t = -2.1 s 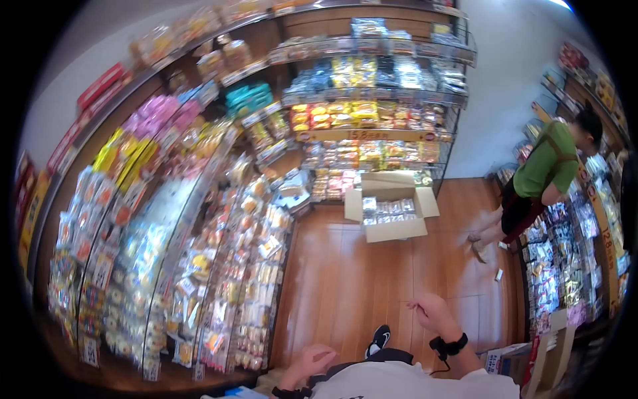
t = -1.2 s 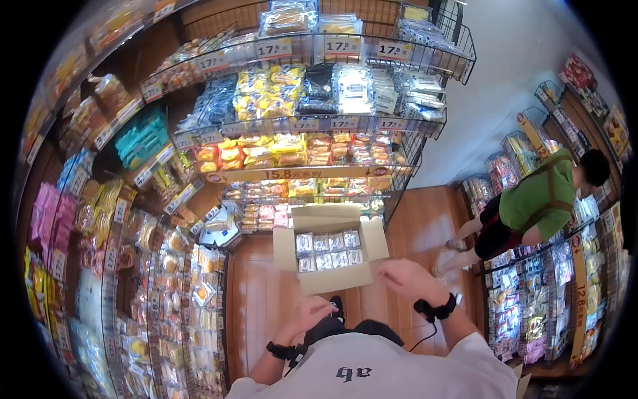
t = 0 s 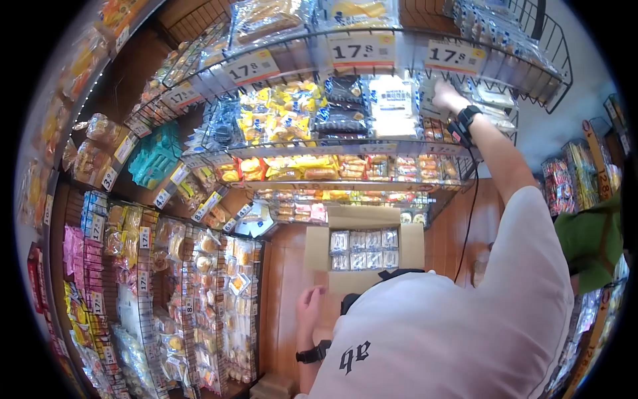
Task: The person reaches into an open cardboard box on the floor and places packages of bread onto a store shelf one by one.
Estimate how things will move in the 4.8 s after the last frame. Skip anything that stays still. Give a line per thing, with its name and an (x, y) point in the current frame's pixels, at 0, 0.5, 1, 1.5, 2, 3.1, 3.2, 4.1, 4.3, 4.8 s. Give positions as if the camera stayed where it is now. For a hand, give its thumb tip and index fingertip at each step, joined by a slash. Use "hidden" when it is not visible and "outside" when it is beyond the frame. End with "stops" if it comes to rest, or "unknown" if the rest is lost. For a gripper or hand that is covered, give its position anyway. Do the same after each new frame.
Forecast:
bunch of white bread packs: (433, 98) (433, 96) (436, 99) (436, 98) (451, 95) (414, 230) (412, 226) (412, 167) stops
left hand: (316, 292)/(321, 290) (311, 291)/(317, 290) (313, 287)/(319, 286) (323, 288)/(328, 287) (331, 285)/(336, 282) (410, 214)/(414, 212) (393, 217)/(399, 217) (319, 276)/(327, 275) (319, 278)/(328, 276) (311, 294)/(320, 292)
right hand: (437, 98)/(438, 87) (434, 106)/(435, 89) (427, 107)/(435, 95) (426, 106)/(434, 95) (438, 106)/(459, 89) (414, 234)/(411, 216) (416, 221)/(409, 213) (433, 194)/(435, 193) (445, 127)/(443, 133) (428, 75)/(432, 69)

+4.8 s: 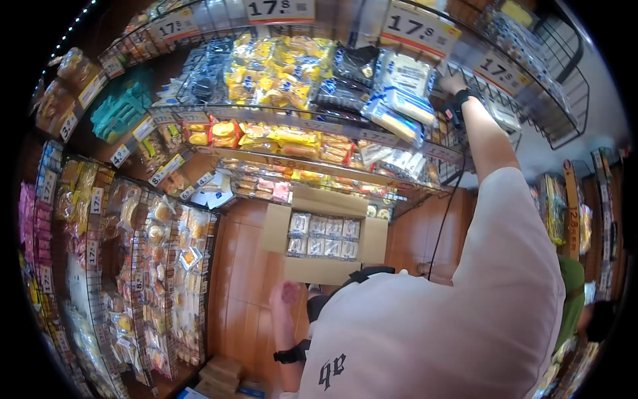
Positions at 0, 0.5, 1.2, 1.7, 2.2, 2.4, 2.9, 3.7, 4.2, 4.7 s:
bunch of white and blue bread packs: hidden hidden hidden hidden (441, 102) (448, 110) (466, 112) (487, 143) (477, 230) (416, 248)
left hand: (280, 285)/(288, 283) (280, 293)/(288, 292) (287, 278)/(293, 278) (289, 280)/(296, 280) (291, 279)/(297, 279) (290, 276)/(296, 275) (362, 201)/(346, 184) (430, 158)/(428, 163) (446, 281)/(459, 193) (417, 263)/(416, 243)
right hand: (441, 77)/(444, 73) (443, 81)/(448, 78) (443, 86)/(449, 82) (433, 87)/(441, 83) (433, 104)/(443, 100) (439, 110)/(450, 106) (452, 116)/(474, 115) (468, 166)/(509, 163) (466, 253)/(477, 226) (421, 256)/(411, 244)

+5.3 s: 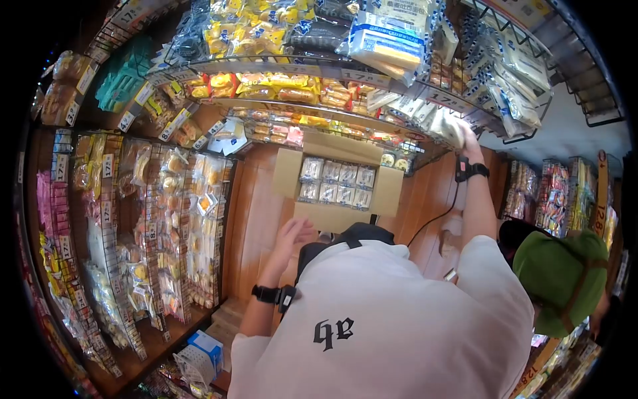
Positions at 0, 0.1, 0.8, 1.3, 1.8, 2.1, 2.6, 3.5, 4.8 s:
single white bread pack: (447, 42) (447, 42) (447, 42) (450, 45) (469, 37) (526, 73) (524, 71) hidden hidden
blue-striped bread packs: (386, 48) (386, 48) (386, 48) (386, 48) (386, 48) (386, 48) (386, 48) (396, 41) (464, 47)
left hand: (300, 221)/(308, 220) (293, 225)/(299, 224) (273, 230)/(280, 228) (265, 231)/(273, 229) (259, 236)/(266, 235) (267, 231)/(275, 229) (274, 226)/(282, 225) (271, 225)/(279, 222) (280, 218)/(292, 218)
right hand: (459, 120)/(452, 118) (453, 114)/(452, 118) (504, 105)/(520, 100) (450, 60)/(451, 52) (459, 45)/(469, 36) (536, 87)/(540, 86) (533, 75)/(542, 68) (415, 48)/(416, 17) (462, 38)/(465, 41)

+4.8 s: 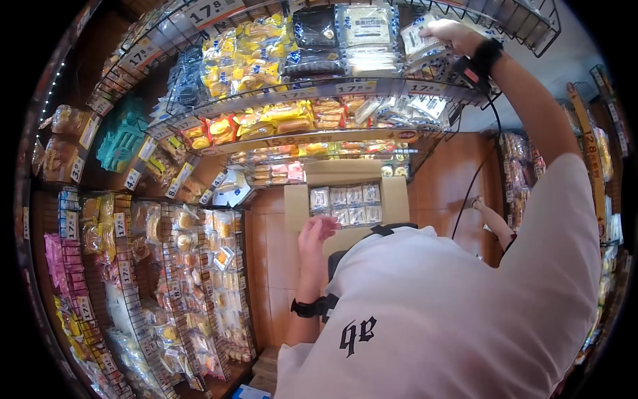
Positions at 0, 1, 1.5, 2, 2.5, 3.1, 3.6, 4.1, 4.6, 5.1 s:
white labelled bread pack: (367, 25) (367, 25) (367, 25) (367, 25) (367, 25) (367, 25) (357, 23) (354, 22) (356, 22) (424, 30)
left hand: (317, 221)/(328, 220) (293, 246)/(304, 241) (298, 249)/(309, 245) (293, 255)/(302, 250) (293, 262)/(302, 258) (295, 254)/(304, 252) (298, 265)/(306, 263) stops
right hand: (419, 32)/(422, 35) (405, 30)/(412, 19) (391, 28)/(396, 15) (387, 28)/(391, 13) (398, 28)/(406, 14) (402, 7)/outside (357, 28)/outside (365, 32)/(362, 5) (360, 38)/(360, 9) (411, 28)/(417, 25)

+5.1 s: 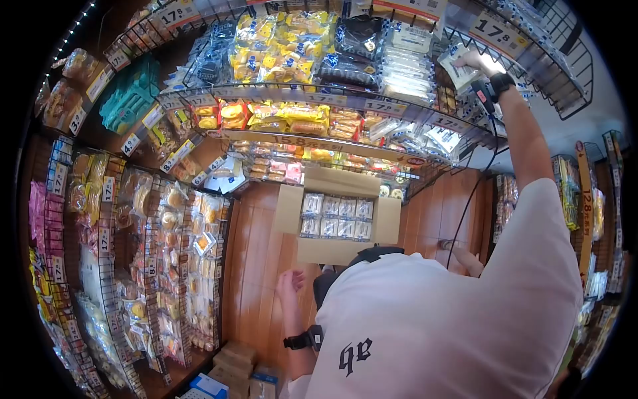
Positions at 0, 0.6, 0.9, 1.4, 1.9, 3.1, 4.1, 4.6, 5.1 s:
pale wrapped bread pack: hidden hidden hidden hidden (443, 55) (455, 71) (444, 48) hidden hidden
left hand: (288, 272)/(296, 271) (291, 280)/(297, 281) (304, 265)/(311, 266) (290, 271)/(297, 271) (297, 273)/(305, 273) (283, 278)/(290, 277) (289, 271)/(296, 271) stops
right hand: (450, 60)/(454, 58) (436, 59)/(439, 52) (438, 57)/(438, 48) (443, 64)/(440, 57) (443, 56)/(437, 55) (450, 72)/(454, 67) (456, 72)/(446, 51) (449, 63)/(448, 50) (438, 66)/(431, 61)

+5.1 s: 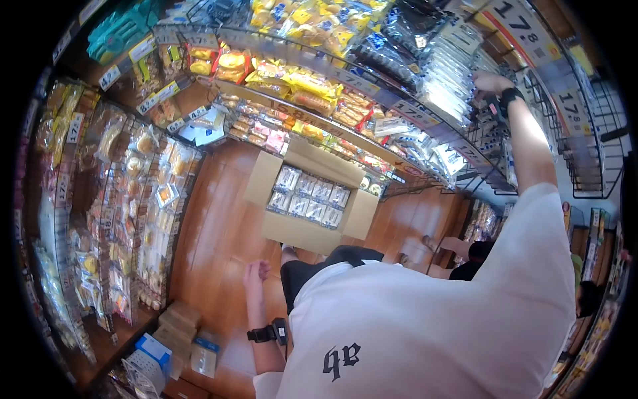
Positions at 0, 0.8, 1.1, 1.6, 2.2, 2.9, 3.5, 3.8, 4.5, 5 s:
left hand: (255, 261)/(261, 261) (247, 266)/(253, 266) (245, 253)/(252, 253) (256, 250)/(261, 250) (255, 255)/(261, 256) (256, 257)/(263, 257) (259, 256)/(264, 256) (260, 255)/(265, 255) (257, 262)/(263, 263) (257, 277)/(262, 276)
right hand: (477, 90)/(469, 81) (460, 40)/(465, 15) (478, 48)/(482, 47) (483, 121)/(493, 116) (495, 107)/(495, 90) (480, 104)/(490, 77) (487, 125)/(487, 113) (480, 128)/(474, 116) (486, 56)/(487, 57) (460, 24)/(471, 3)

